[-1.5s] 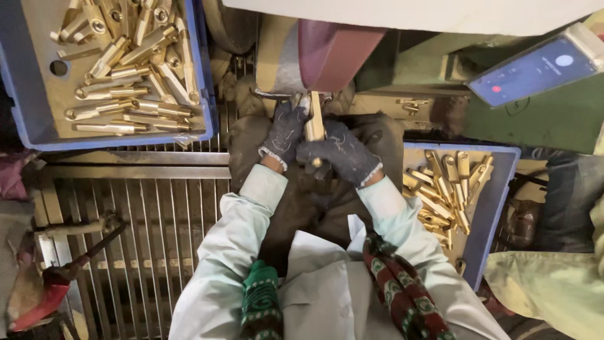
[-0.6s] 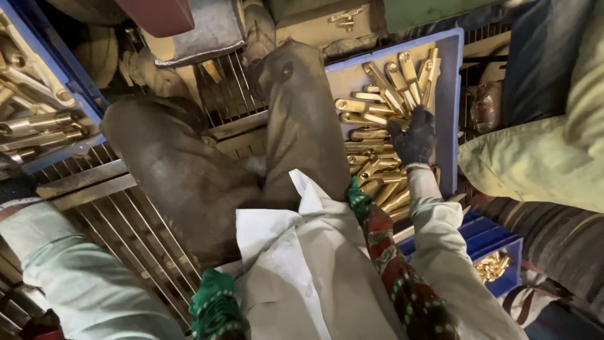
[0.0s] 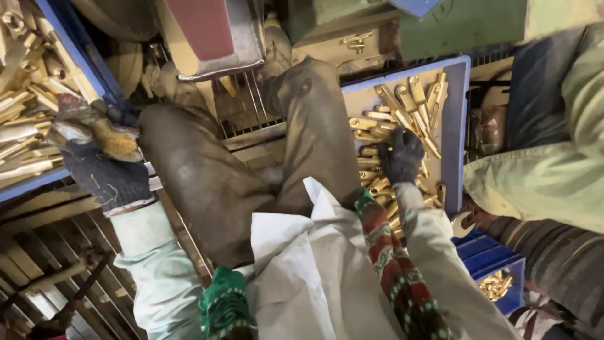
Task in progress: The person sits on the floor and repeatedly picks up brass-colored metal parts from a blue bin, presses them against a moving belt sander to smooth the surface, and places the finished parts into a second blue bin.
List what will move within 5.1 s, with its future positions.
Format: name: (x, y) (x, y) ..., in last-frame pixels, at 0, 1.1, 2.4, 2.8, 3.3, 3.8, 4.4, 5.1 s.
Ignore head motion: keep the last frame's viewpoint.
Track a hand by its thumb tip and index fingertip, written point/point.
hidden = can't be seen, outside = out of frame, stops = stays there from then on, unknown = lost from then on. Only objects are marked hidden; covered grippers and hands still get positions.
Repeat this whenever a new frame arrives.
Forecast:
brass handle part: (379, 150) (224, 139) (207, 76) (166, 38) (174, 35) (171, 42) (202, 39) (209, 45)
left hand: (52, 131)/(79, 111) (188, 147)/(187, 113) (172, 97)/(159, 62) (128, 31)/(118, 2) (151, 17)/(141, 26) (130, 41)/(121, 11) (166, 59)/(165, 62) (182, 58)/(184, 54)
right hand: (383, 143)/(397, 128) (254, 159)/(243, 121) (241, 83)/(239, 51) (194, 80)/(197, 63) (188, 65)/(190, 58) (202, 74)/(199, 48) (221, 30)/(224, 11) (224, 31)/(232, 12)

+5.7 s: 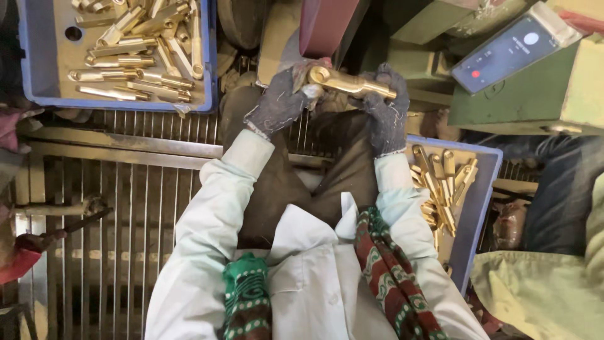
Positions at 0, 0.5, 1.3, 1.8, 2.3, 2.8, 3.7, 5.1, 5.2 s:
brass handle part: (351, 84) (335, 79) (328, 67) (332, 73) (329, 111) (307, 105) (329, 133) hidden hidden
left hand: (321, 89)/(325, 67) (312, 80)/(311, 80) (301, 83)/(296, 86) (297, 81)/(298, 73) (325, 103)/(327, 79) (298, 89)/(296, 91) (325, 123)/(338, 102) (115, 79)/(131, 74) (112, 84)/(127, 79)
right hand: (371, 96)/(382, 72) (356, 81)/(361, 76) (349, 76)/(360, 66) (346, 84)/(358, 70) (320, 139)/(330, 105) (299, 124)/(297, 115) (311, 175)/(311, 144) (400, 200)/(407, 195) (390, 218)/(402, 203)

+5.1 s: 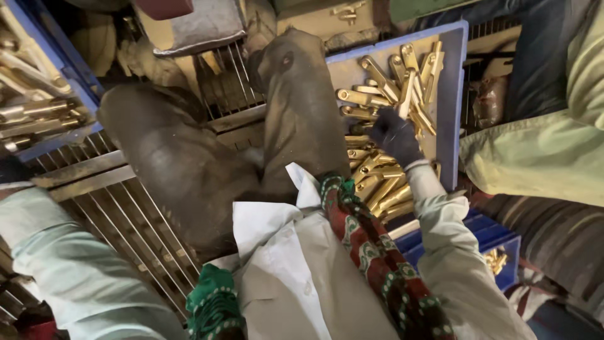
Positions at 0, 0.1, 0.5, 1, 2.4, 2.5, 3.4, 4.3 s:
brass handle part: hidden hidden (360, 138) (323, 124) (195, 35) (185, 49) (160, 6) (187, 5)
left hand: outside outside (19, 116)/(41, 94) (257, 126)/(252, 87) (145, 50)/(133, 18) (135, 70)/(120, 27) outside (144, 31)/(138, 26)
right hand: (363, 126)/(369, 117) (360, 146)/(367, 126) (364, 144)/(366, 129) (333, 145)/(332, 123) (234, 47)/(228, 18) (222, 67)/(219, 29) (177, 39)/(181, 36) outside

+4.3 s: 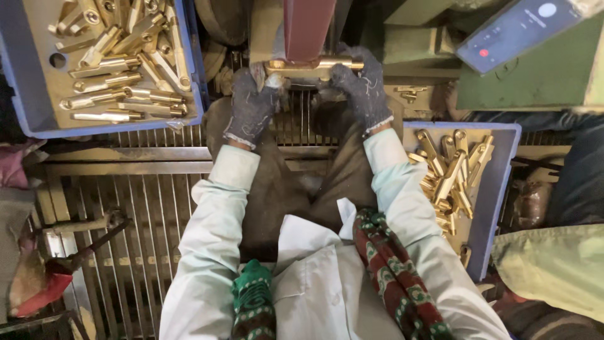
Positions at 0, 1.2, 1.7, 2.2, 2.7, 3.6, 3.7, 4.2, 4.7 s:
brass handle part: (314, 66) (316, 68) (344, 83) (321, 74) (316, 74) (321, 117) (322, 125) (331, 76) (327, 76)
left hand: (278, 74)/(272, 70) (282, 75)/(284, 64) (308, 88)/(313, 68) (296, 67)/(294, 66) (286, 73)/(282, 82) (285, 119)/(289, 84) (293, 129)/(294, 92) (296, 88)/(295, 75) (290, 82)/(291, 72)
right hand: (335, 67)/(341, 57) (335, 72)/(347, 53) (365, 90)/(372, 73) (345, 72)/(349, 66) (331, 62)/(339, 57) (333, 140)/(347, 113) (330, 149)/(343, 119) (347, 84)/(360, 65) (343, 87)/(351, 72)

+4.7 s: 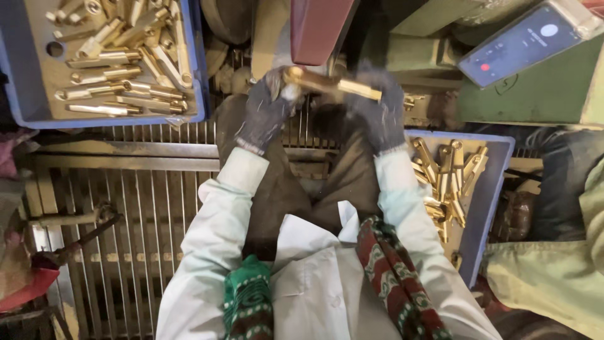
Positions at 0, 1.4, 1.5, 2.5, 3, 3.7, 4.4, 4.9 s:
brass handle part: (332, 85) (317, 122) (318, 129) (310, 100) (206, 104) (166, 66) (98, 1) (98, 1)
brass handle part: hidden hidden hidden hidden hidden hidden (359, 169) (333, 92)
left hand: (295, 89)/(295, 78) (312, 111)/(308, 91) (319, 132)/(310, 101) (299, 81)/(303, 79) (156, 84)/(154, 80) (139, 96)/(145, 84) (335, 159)/(341, 127) (299, 106)/(294, 91)
right hand: (348, 97)/(356, 82) (310, 152)/(310, 132) (309, 159)/(317, 131) (299, 108)/(295, 112) (383, 163)/(394, 146) (418, 172)/(437, 160) (372, 149)/(357, 133) (356, 97)/(355, 74)

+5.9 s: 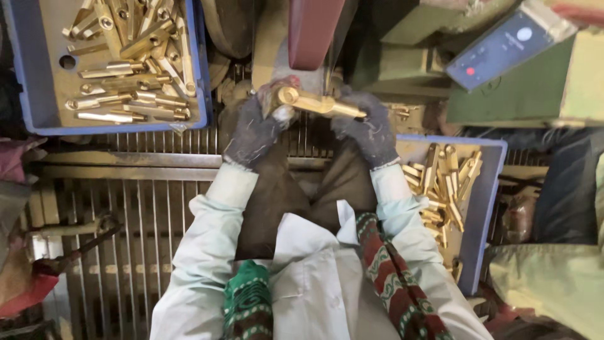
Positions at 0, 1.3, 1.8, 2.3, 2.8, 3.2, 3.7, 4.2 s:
brass handle part: (321, 104) (289, 76) (316, 100) (311, 84) (313, 86) (319, 80) (338, 82) (327, 90)
left hand: (291, 108)/(290, 86) (274, 59)/(267, 61) (281, 106)/(282, 77) (281, 86)/(269, 82) (288, 87)/(288, 87) (283, 88)/(286, 69) (306, 88)/(309, 78) (302, 85)/(300, 89)
right hand: (336, 120)/(341, 98) (295, 98)/(296, 91) (336, 110)/(341, 91) (331, 78)/(336, 69) (331, 81)/(339, 72) (341, 92)/(351, 71) (360, 89)/(368, 73) (348, 86)/(355, 79)

